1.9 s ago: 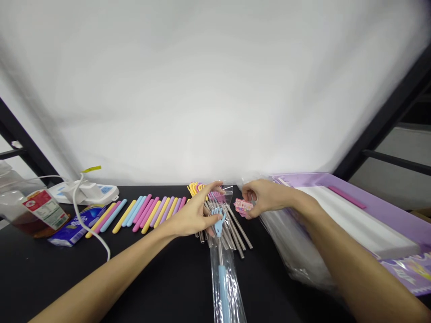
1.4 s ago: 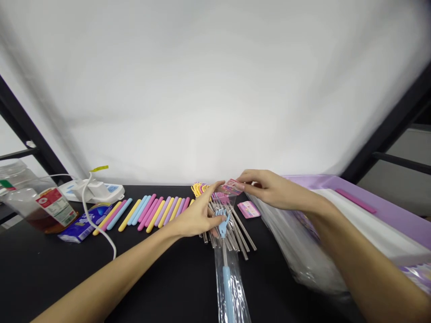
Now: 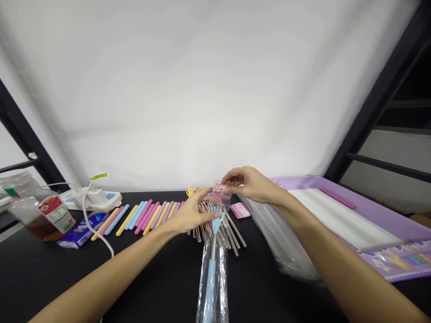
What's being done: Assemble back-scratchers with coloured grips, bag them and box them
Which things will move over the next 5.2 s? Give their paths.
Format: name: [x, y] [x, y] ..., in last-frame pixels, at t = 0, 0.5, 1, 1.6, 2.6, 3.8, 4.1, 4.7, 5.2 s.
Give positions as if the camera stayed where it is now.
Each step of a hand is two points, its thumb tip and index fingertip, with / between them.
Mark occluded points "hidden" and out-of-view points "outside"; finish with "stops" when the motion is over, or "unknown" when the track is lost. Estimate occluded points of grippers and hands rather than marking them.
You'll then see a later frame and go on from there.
blue back-scratcher in clear bag: [212, 260] [210, 256] [211, 255] [219, 253] [305, 193] [296, 197] stops
small pink label card: [222, 189] [222, 191] [222, 194] [220, 189] [260, 151] [280, 176] [286, 182] stops
left hand: [222, 213]/[218, 187] [224, 211]/[223, 195] [225, 209]/[223, 194] [224, 206]/[224, 197] [277, 157]/[268, 159] [241, 189]/[241, 196] [199, 202]/[200, 207] [182, 202]/[183, 207] [180, 210]/[182, 210]
right hand: [223, 188]/[222, 186] [221, 187]/[223, 190] [223, 186]/[222, 186] [224, 189]/[227, 185] [299, 183]/[301, 179] [255, 176]/[251, 176] [234, 195]/[230, 192] [225, 213]/[221, 205] [222, 214]/[220, 206]

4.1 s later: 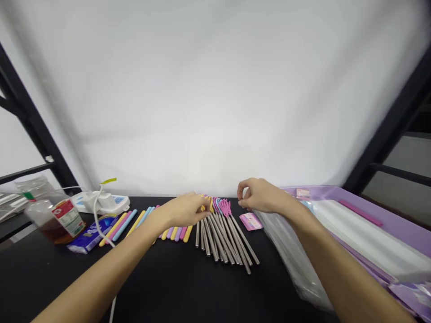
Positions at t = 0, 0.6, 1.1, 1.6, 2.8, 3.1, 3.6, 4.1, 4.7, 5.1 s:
yellow grip: hidden [188, 227] [188, 227] [193, 230] [197, 222] [196, 218] [199, 214] [204, 219] [205, 205] [202, 200]
telescopic metal rod with yellow claw: hidden hidden hidden [221, 229] [236, 180] [239, 178] [253, 181] [260, 183] [249, 178] [251, 193]
left hand: [208, 212]/[209, 217] [190, 211]/[191, 216] [188, 218]/[190, 219] [197, 226]/[198, 211] [213, 213]/[218, 215] [215, 214]/[217, 219] [222, 204]/[219, 220] [225, 206]/[223, 223] [221, 198]/[219, 207] [214, 201]/[215, 202]
right hand: [246, 206]/[241, 202] [234, 224]/[230, 215] [231, 225]/[229, 216] [222, 226]/[222, 216] [234, 175]/[236, 174] [238, 175]/[242, 174] [242, 165]/[247, 180] [245, 172]/[260, 194] [248, 159]/[253, 173] [256, 188]/[258, 190]

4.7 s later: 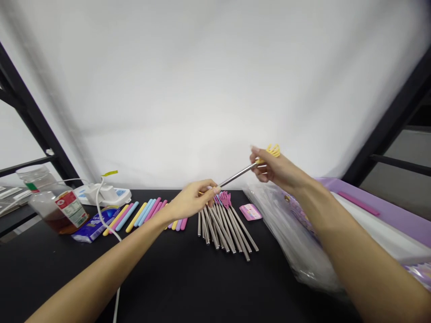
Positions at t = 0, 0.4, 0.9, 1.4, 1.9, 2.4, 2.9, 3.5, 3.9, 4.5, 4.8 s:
yellow grip: [205, 195] [203, 190] [209, 196] [218, 202] [209, 193] [213, 193] [215, 197] [216, 196] [251, 206] [261, 220] [263, 221]
telescopic metal rod with yellow claw: [249, 168] [251, 183] [257, 185] [257, 186] [251, 194] [253, 191] [251, 190] [250, 170] [264, 170] [270, 182] [272, 184]
left hand: [221, 187]/[220, 197] [214, 191]/[215, 192] [224, 195]/[213, 209] [236, 196]/[229, 211] [218, 197]/[218, 193] [225, 194]/[220, 202] [235, 194]/[227, 212] [228, 199]/[220, 199] [232, 200]/[227, 203] [233, 203]/[224, 211] [235, 206]/[226, 211]
right hand: [249, 149]/[253, 163] [256, 178]/[258, 181] [264, 188]/[266, 190] [257, 192]/[260, 193] [252, 203]/[254, 210] [252, 195]/[265, 204] [251, 197]/[272, 200] [253, 169]/[254, 169] [257, 143]/[271, 158] [245, 161]/[271, 177] [252, 161]/[273, 180]

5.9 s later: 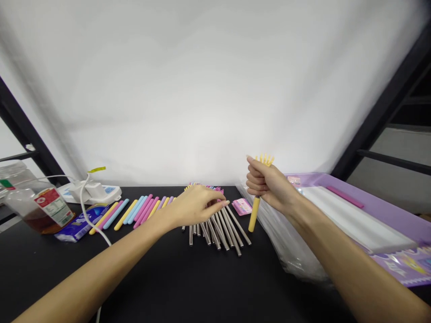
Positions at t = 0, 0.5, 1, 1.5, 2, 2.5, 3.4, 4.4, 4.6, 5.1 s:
yellow grip: [254, 214] [209, 203] [199, 191] [180, 187] [181, 188] [162, 187] [125, 180] [110, 182] [110, 187] [138, 177]
telescopic metal rod with yellow claw: [261, 176] [234, 164] [237, 186] [242, 194] [237, 189] [230, 191] [218, 183] [211, 183] [204, 187] [220, 183]
left hand: [228, 203]/[223, 210] [229, 185]/[229, 191] [219, 192]/[220, 190] [208, 190]/[205, 190] [205, 191]/[202, 189] [214, 191]/[211, 195] [189, 183]/[184, 184] [211, 184]/[201, 189] [222, 190]/[216, 189] [207, 185]/[209, 180]
right hand: [246, 155]/[266, 175] [230, 136]/[226, 158] [231, 194]/[233, 196] [253, 201]/[248, 198] [235, 195]/[245, 202] [230, 211]/[234, 205] [248, 180]/[258, 194] [252, 179]/[266, 194] [238, 182]/[251, 199] [229, 176]/[249, 193]

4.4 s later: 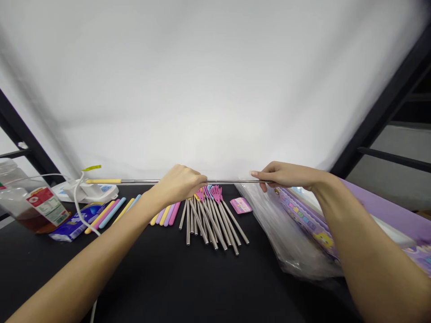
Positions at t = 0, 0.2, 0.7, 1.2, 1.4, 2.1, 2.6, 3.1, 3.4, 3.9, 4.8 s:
yellow grip: [104, 181] [104, 187] [134, 176] [147, 184] [159, 184] [187, 186] [190, 186] [198, 188] [200, 189] [179, 187] [137, 183]
telescopic metal rod with yellow claw: [209, 182] [202, 186] [218, 182] [226, 185] [231, 186] [237, 186] [235, 185] [232, 188] [229, 188] [222, 183] [224, 176]
left hand: [208, 183]/[199, 188] [219, 189]/[214, 188] [204, 184]/[207, 179] [205, 188]/[202, 187] [206, 190]/[205, 185] [201, 189]/[192, 191] [202, 188]/[192, 189] [210, 190]/[204, 190] [209, 191]/[210, 186] [206, 186]/[200, 184] [204, 182]/[198, 182]
right hand: [250, 178]/[265, 193] [236, 181]/[249, 198] [227, 174]/[247, 192] [214, 175]/[241, 188] [212, 173]/[237, 190] [223, 171]/[234, 191] [227, 158]/[238, 181] [222, 157]/[223, 187] [215, 174]/[231, 195] [219, 171]/[242, 188] [243, 169]/[267, 174]

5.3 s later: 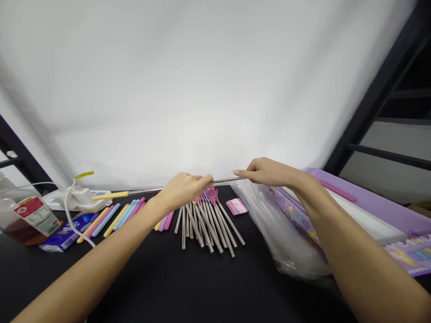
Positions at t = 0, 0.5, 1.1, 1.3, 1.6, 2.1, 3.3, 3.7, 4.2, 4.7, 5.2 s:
yellow grip: [110, 195] [122, 189] [106, 188] [119, 194] [137, 188] hidden [167, 195] [127, 182] [147, 191] [170, 202] [196, 214]
telescopic metal rod with yellow claw: [209, 183] [215, 180] [208, 178] [204, 183] [216, 175] [220, 175] [233, 176] [238, 170] [225, 180] [234, 178] [240, 182]
left hand: [213, 185]/[208, 183] [207, 183]/[202, 184] [193, 183]/[188, 184] [210, 185]/[205, 184] [191, 184]/[183, 182] [184, 181]/[176, 187] [208, 188]/[201, 186] [161, 182]/[160, 180] [199, 193]/[195, 190] [223, 186]/[216, 199] [236, 189]/[234, 200]
right hand: [230, 174]/[257, 175] [242, 162]/[263, 181] [251, 161]/[276, 179] [233, 161]/[255, 182] [242, 161]/[268, 168] [240, 161]/[266, 167] [243, 163]/[241, 168] [297, 156]/[293, 163] [230, 170]/[231, 174] [236, 175]/[236, 179] [260, 182]/[256, 167]

